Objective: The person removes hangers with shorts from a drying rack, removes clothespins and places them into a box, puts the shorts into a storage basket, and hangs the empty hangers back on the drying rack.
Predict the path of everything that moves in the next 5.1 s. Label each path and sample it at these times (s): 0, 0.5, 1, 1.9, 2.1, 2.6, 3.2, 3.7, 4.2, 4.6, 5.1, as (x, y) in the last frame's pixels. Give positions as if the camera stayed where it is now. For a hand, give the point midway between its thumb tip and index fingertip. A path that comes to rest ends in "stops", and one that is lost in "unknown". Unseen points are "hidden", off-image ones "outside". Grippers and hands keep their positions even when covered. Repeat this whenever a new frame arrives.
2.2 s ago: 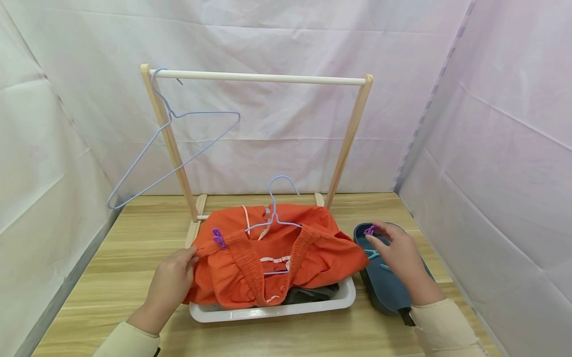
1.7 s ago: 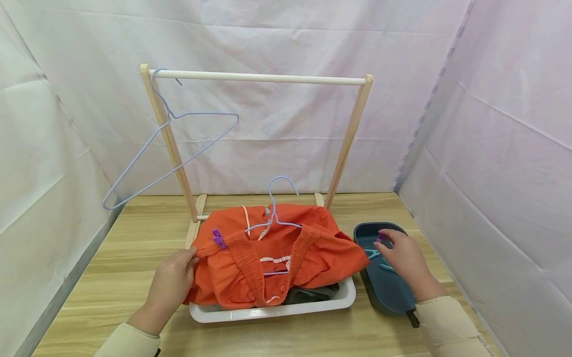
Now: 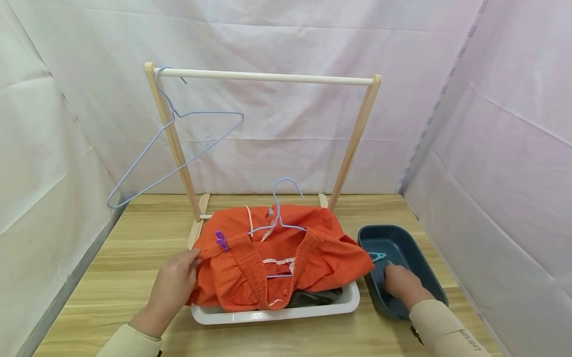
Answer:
purple clothespin: (222, 241) (222, 241) (222, 241) (222, 241) (222, 241) (222, 241) (222, 241) (222, 241) (224, 249) (232, 258) (236, 254)
left hand: (198, 259) (198, 259) (198, 259) (199, 260) (200, 260) (199, 261) (199, 261) (200, 264) (200, 265) (205, 269) (207, 270)

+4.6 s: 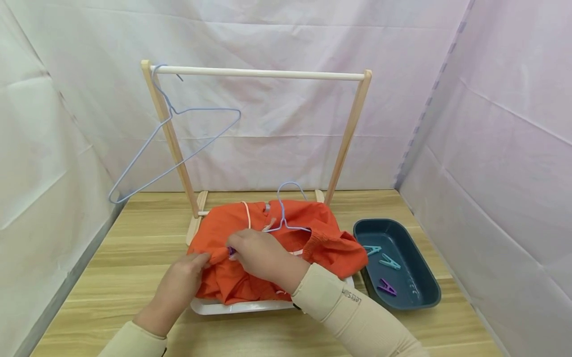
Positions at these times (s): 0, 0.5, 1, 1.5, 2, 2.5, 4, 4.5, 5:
purple clothespin: (231, 251) (235, 247) (251, 240) (310, 234) (378, 253) (403, 280) hidden hidden hidden
right hand: (230, 256) (231, 252) (248, 245) (312, 237) (383, 256) (402, 282) (337, 240) (327, 241) (328, 247)

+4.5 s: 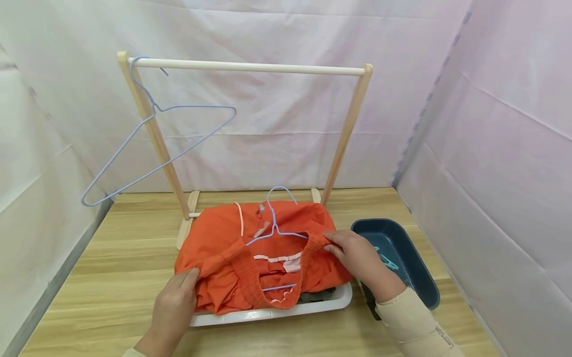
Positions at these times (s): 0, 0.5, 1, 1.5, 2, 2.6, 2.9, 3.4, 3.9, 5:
light blue wire hanger: (274, 237) (274, 237) (274, 237) (275, 239) (262, 232) (269, 231) (281, 228) (288, 228) (287, 228) (300, 222)
left hand: (192, 274) (191, 275) (192, 275) (191, 273) (171, 270) (166, 266) (154, 262) (158, 260) (171, 254) (194, 241)
right hand: (324, 245) (325, 251) (325, 252) (327, 250) (335, 244) (343, 242) (351, 243) (358, 244) (360, 243) (367, 238)

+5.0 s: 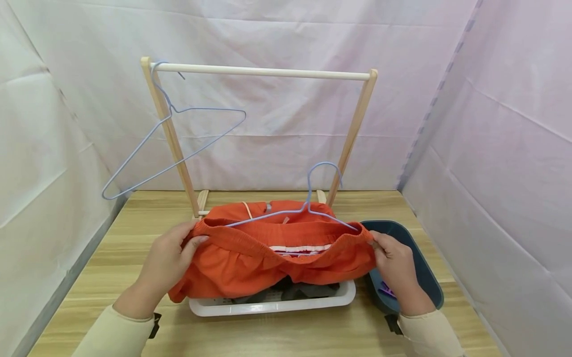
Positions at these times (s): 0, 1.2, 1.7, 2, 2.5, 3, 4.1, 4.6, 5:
light blue wire hanger: (305, 218) (314, 214) (320, 213) (324, 213) (323, 213) (325, 214) (323, 198) (314, 206) (307, 209)
left hand: (204, 236) (195, 232) (188, 230) (196, 235) (203, 245) (191, 243) (227, 256) (234, 258) (232, 261)
right hand: (370, 238) (383, 240) (391, 237) (396, 237) (395, 238) (401, 238) (395, 227) (387, 227) (381, 229)

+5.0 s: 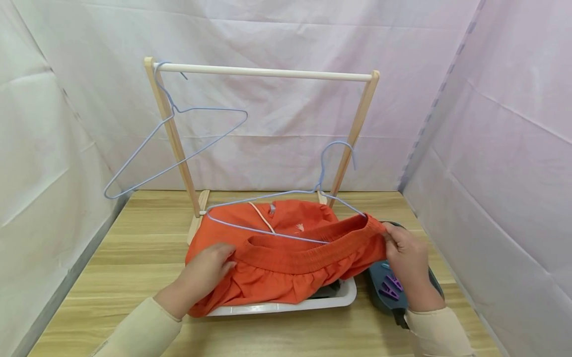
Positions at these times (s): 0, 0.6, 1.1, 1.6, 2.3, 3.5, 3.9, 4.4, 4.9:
light blue wire hanger: (309, 209) (293, 222) (280, 235) (273, 235) (265, 233) (213, 221) (213, 219) (213, 217) (217, 215)
left hand: (235, 262) (217, 236) (224, 234) (226, 239) (216, 235) (158, 227) (156, 225) (163, 225) (167, 226)
right hand: (383, 230) (370, 234) (365, 238) (357, 238) (347, 235) (348, 235) (331, 246) (314, 248) (303, 250)

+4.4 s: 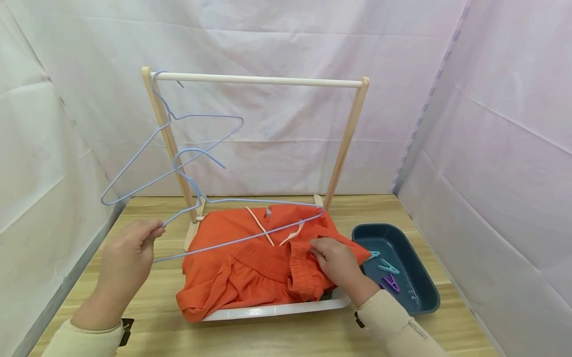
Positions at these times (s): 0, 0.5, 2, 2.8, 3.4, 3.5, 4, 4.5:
light blue wire hanger: (209, 220) (213, 219) (218, 213) (211, 198) (207, 176) (208, 173) (216, 161) (222, 143)
left hand: (159, 229) (164, 230) (169, 226) (159, 215) (158, 194) (158, 190) (167, 176) (175, 155)
right hand: (310, 251) (299, 253) (297, 248) (330, 251) (349, 284) (349, 286) (345, 287) (345, 289)

